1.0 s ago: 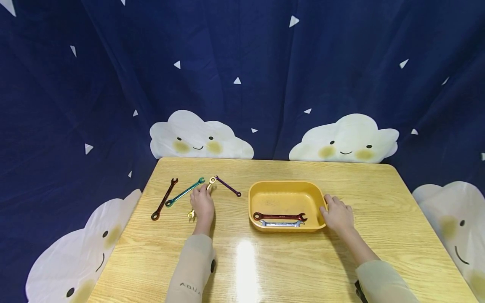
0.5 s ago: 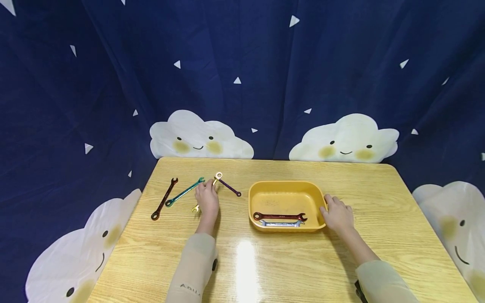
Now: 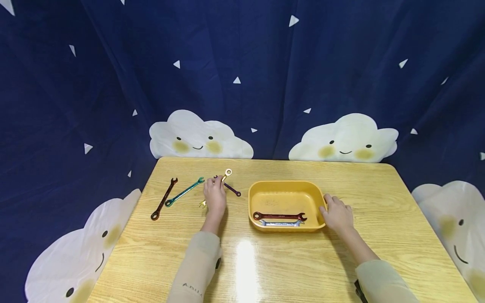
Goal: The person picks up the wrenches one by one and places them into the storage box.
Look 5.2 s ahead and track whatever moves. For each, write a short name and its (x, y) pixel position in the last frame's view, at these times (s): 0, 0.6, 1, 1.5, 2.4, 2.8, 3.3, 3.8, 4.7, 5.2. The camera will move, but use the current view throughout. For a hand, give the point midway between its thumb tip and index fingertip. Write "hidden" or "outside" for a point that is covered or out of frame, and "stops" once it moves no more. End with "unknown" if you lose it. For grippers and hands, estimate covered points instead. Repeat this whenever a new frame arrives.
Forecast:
gold wrench: (216, 189) (227, 188) (233, 188) (244, 188) (264, 192) (269, 196) (275, 198) (278, 201) (280, 204) (281, 207)
left hand: (225, 180) (237, 179) (245, 180) (257, 182) (277, 189) (283, 193) (289, 197) (292, 201) (294, 204) (295, 206)

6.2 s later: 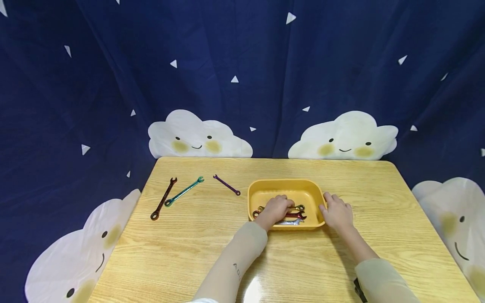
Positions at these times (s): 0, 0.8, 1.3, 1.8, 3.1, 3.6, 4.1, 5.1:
left hand: (295, 208) (294, 208) (294, 208) (295, 205) (275, 187) (264, 184) (252, 183) (238, 188)

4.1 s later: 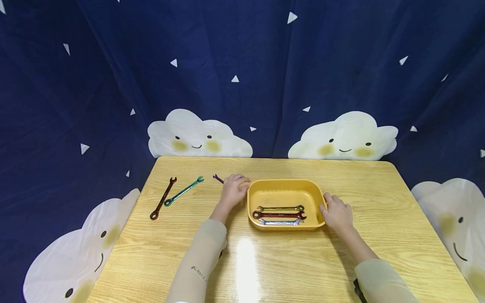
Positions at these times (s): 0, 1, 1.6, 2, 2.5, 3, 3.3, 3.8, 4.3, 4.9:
small purple wrench: (227, 184) (227, 184) (227, 184) (226, 184) (227, 185) (225, 186) (223, 191) (223, 193) stops
left hand: (252, 183) (238, 188) stops

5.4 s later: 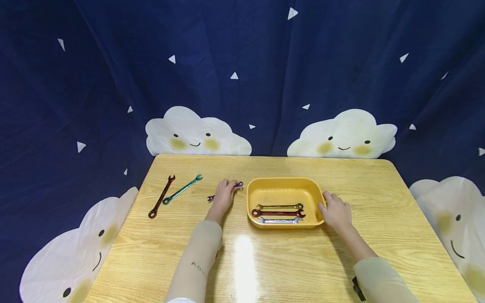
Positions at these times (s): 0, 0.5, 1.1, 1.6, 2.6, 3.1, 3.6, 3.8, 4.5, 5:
small purple wrench: (225, 192) (228, 187) (235, 183) (245, 183) (260, 184) (266, 185) (269, 188) (270, 189) (270, 194) (271, 198)
left hand: (239, 184) (242, 180) (249, 177) (261, 178) (276, 182) (282, 184) (286, 188) (286, 190) (287, 194) (287, 198)

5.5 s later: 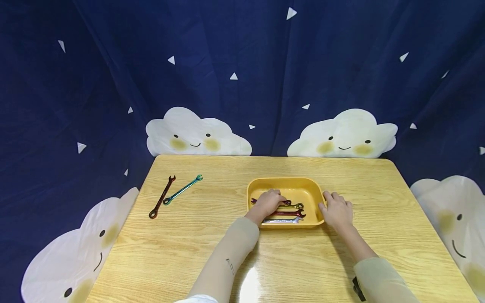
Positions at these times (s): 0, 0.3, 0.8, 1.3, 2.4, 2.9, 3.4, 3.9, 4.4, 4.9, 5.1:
left hand: (288, 201) (288, 202) (286, 202) (286, 201) (285, 201) (285, 202) (285, 200) (278, 196) (267, 188) (254, 183) (247, 181)

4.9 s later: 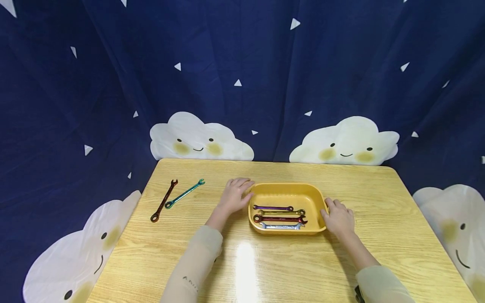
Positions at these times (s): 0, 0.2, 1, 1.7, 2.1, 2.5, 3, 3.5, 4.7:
left hand: (256, 187) (249, 185) (228, 184) (212, 185) (206, 185) (200, 186) (199, 187) (198, 188) (201, 191)

